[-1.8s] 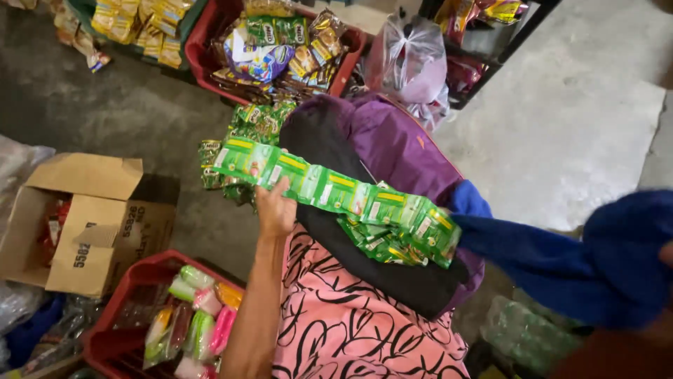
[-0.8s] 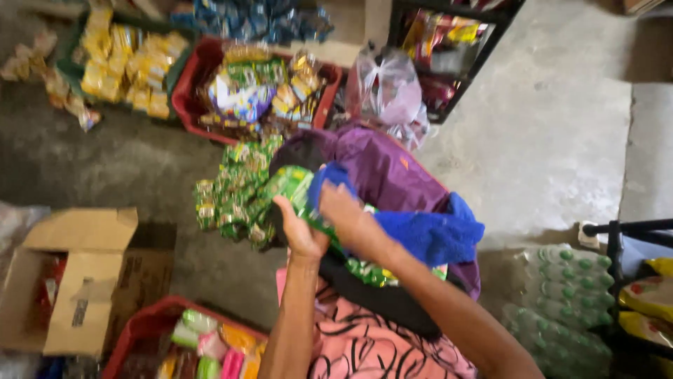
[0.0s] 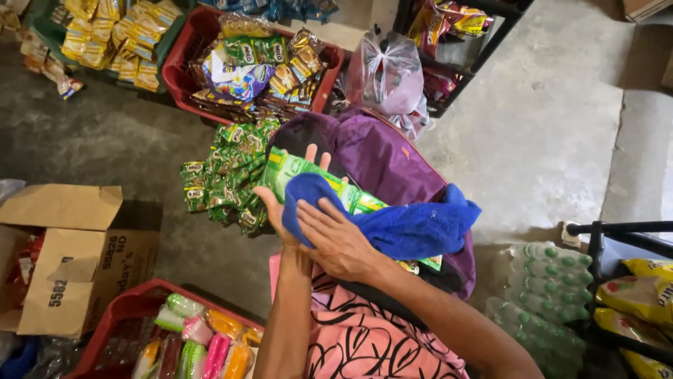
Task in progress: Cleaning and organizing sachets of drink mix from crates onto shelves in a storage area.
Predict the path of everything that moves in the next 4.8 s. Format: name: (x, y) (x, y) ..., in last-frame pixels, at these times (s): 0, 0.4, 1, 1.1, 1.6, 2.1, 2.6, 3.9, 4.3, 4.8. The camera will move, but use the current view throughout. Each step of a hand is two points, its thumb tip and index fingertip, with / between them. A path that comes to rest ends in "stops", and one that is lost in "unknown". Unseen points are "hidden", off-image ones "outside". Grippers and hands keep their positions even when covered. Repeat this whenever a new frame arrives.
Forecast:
strip of green Milo sachets: (334, 189) (299, 190) (327, 194) (339, 197) (311, 200) (342, 190) (329, 189) (325, 201) (322, 202) (356, 198)
blue cloth: (400, 226) (414, 223) (413, 227) (414, 228) (422, 221) (425, 224) (420, 221) (435, 235) (439, 235) (425, 233)
left hand: (257, 185)/(295, 154) (260, 190)/(291, 155) (251, 191)/(281, 156) (260, 191)/(291, 157) (289, 193)/(306, 175) (269, 189)/(303, 158) (263, 192)/(297, 158) (277, 199)/(297, 171) (290, 198)/(315, 173) (336, 179)/(365, 171)
right hand: (296, 239)/(297, 209) (308, 203)/(305, 175) (325, 245)/(304, 222) (318, 232)/(297, 208) (346, 190)/(337, 165) (346, 210)/(345, 182) (342, 243)/(315, 216) (359, 239)/(336, 215) (368, 210)/(346, 188) (387, 207)/(392, 183)

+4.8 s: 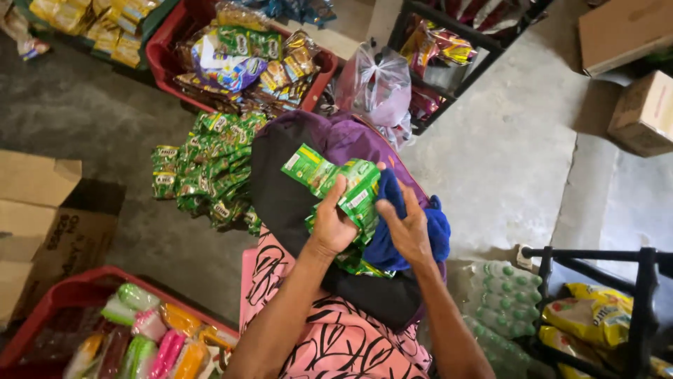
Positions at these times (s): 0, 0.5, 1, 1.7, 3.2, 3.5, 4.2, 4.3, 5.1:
strip of green Milo sachets: (349, 189) (338, 193) (336, 181) (329, 159) (326, 161) (327, 156) (341, 177) (340, 176) (318, 177)
blue cloth: (410, 232) (414, 234) (416, 227) (412, 225) (415, 226) (411, 221) (419, 221) (419, 219) (422, 213)
left hand: (333, 168)/(361, 164) (319, 170)/(354, 172) (290, 147)/(333, 134) (284, 153)/(340, 143) (285, 154)/(327, 135) (286, 154)/(327, 134) (294, 151)/(334, 137) (312, 159)/(345, 149) (277, 165)/(332, 157)
right hand: (377, 203)/(384, 180) (363, 192)/(347, 175) (355, 231)/(338, 215) (339, 192)/(321, 168) (340, 206)/(322, 190) (340, 218)/(319, 202) (365, 190)/(367, 188) (367, 186)/(368, 188) (351, 187)/(331, 166)

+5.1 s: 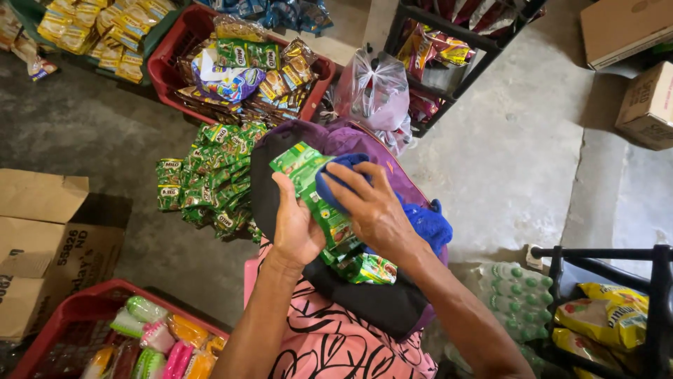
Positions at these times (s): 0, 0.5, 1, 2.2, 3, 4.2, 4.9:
strip of green Milo sachets: (313, 189) (325, 189) (309, 189) (311, 171) (310, 197) (320, 193) (317, 177)
blue cloth: (415, 221) (411, 232) (422, 232) (396, 230) (408, 230) (427, 233) (403, 230)
left hand: (273, 179)/(326, 169) (266, 169)/(337, 160) (266, 190)/(322, 177) (252, 176)/(318, 151) (262, 159)/(297, 141) (287, 171)/(331, 165) (272, 173)/(319, 154)
right hand: (345, 198)/(323, 178) (337, 249)/(320, 227) (326, 199)/(322, 169) (301, 230)/(305, 192) (348, 205)/(342, 191) (360, 202)/(345, 185) (332, 225)/(311, 207)

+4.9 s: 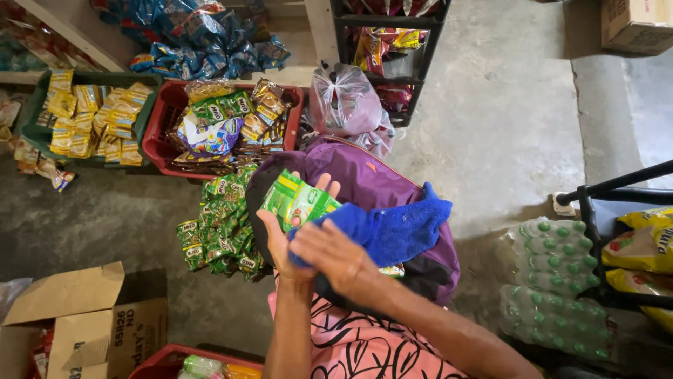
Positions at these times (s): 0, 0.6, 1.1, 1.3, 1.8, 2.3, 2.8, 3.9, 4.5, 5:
strip of green Milo sachets: (300, 203) (297, 213) (325, 219) (325, 223) (309, 210) (302, 197) (309, 226) (296, 193) (305, 204) (294, 204)
blue cloth: (387, 230) (401, 229) (412, 224) (414, 225) (403, 227) (393, 230) (401, 225) (402, 235) (395, 228) (391, 230)
left hand: (256, 213)/(295, 181) (226, 204)/(278, 165) (288, 206)/(322, 182) (291, 205)/(318, 184) (274, 214)/(304, 185) (262, 225)/(307, 195) (248, 228)/(297, 191) (262, 237)/(295, 219) (279, 217)/(302, 204) (260, 225)/(284, 208)
right hand: (319, 246)/(294, 235) (352, 216)/(341, 199) (357, 225)/(353, 214) (369, 219)/(365, 211) (359, 242)/(335, 229) (328, 256)/(308, 250) (348, 226)/(321, 214) (293, 248)/(280, 218) (319, 254)/(306, 246) (313, 242)/(293, 233)

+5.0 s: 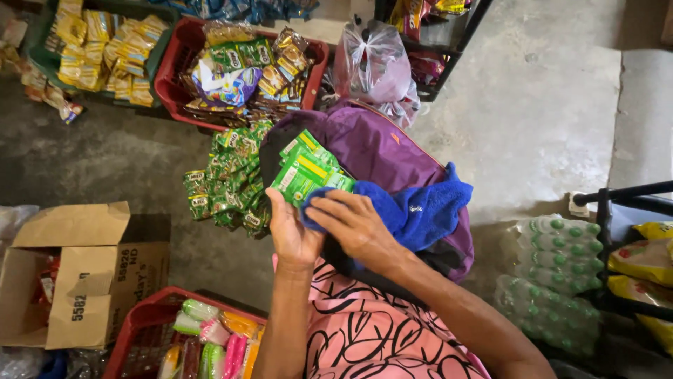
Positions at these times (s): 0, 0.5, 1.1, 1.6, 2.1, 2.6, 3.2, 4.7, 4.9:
strip of green Milo sachets: (309, 174) (318, 179) (317, 190) (322, 197) (327, 189) (317, 173) (315, 180) (309, 177) (313, 192)
blue cloth: (410, 213) (413, 217) (425, 217) (429, 217) (424, 217) (414, 216) (415, 216) (417, 217) (424, 219)
left hand: (273, 191)/(298, 177) (300, 189)/(312, 180) (286, 203)/(315, 184) (272, 205)/(311, 183) (306, 189)/(326, 172) (271, 191)/(319, 173) (251, 186)/(296, 151) (258, 197)/(318, 166) (262, 201)/(312, 173)
right hand: (328, 216)/(308, 203) (340, 221)/(323, 215) (348, 196)/(326, 189) (341, 192)/(331, 174) (353, 181)/(354, 162) (324, 211)/(303, 201) (344, 233)/(325, 218) (332, 202)/(309, 188) (344, 188)/(321, 175)

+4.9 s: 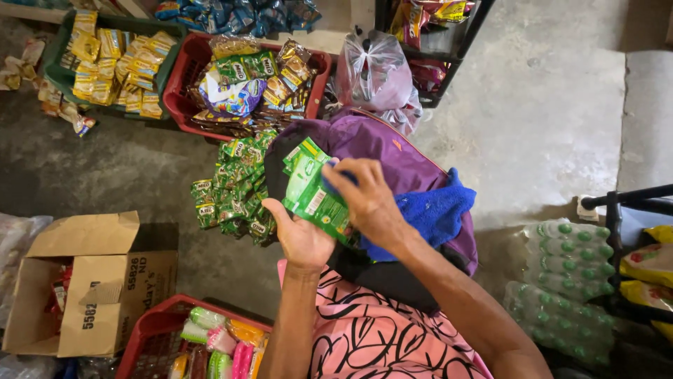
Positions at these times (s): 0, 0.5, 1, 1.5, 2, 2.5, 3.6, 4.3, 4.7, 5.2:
strip of green Milo sachets: (313, 192) (310, 186) (316, 186) (311, 190) (327, 189) (318, 178) (325, 178) (328, 187) (318, 176) (328, 182)
left hand: (263, 202)/(312, 173) (262, 197)/(311, 163) (256, 191)/(305, 154) (292, 192)/(312, 177) (292, 187)/(323, 168) (291, 184)/(316, 158) (281, 190)/(333, 166) (303, 181)/(332, 165) (292, 188)/(336, 170) (275, 193)/(339, 173)
right hand: (343, 187)/(320, 174) (338, 194)/(314, 187) (352, 212)/(334, 202) (331, 189)/(322, 173) (357, 192)/(359, 162) (347, 220)/(331, 205) (337, 222)/(317, 211) (354, 190)/(354, 166) (349, 196)/(323, 181) (341, 232)/(319, 218)

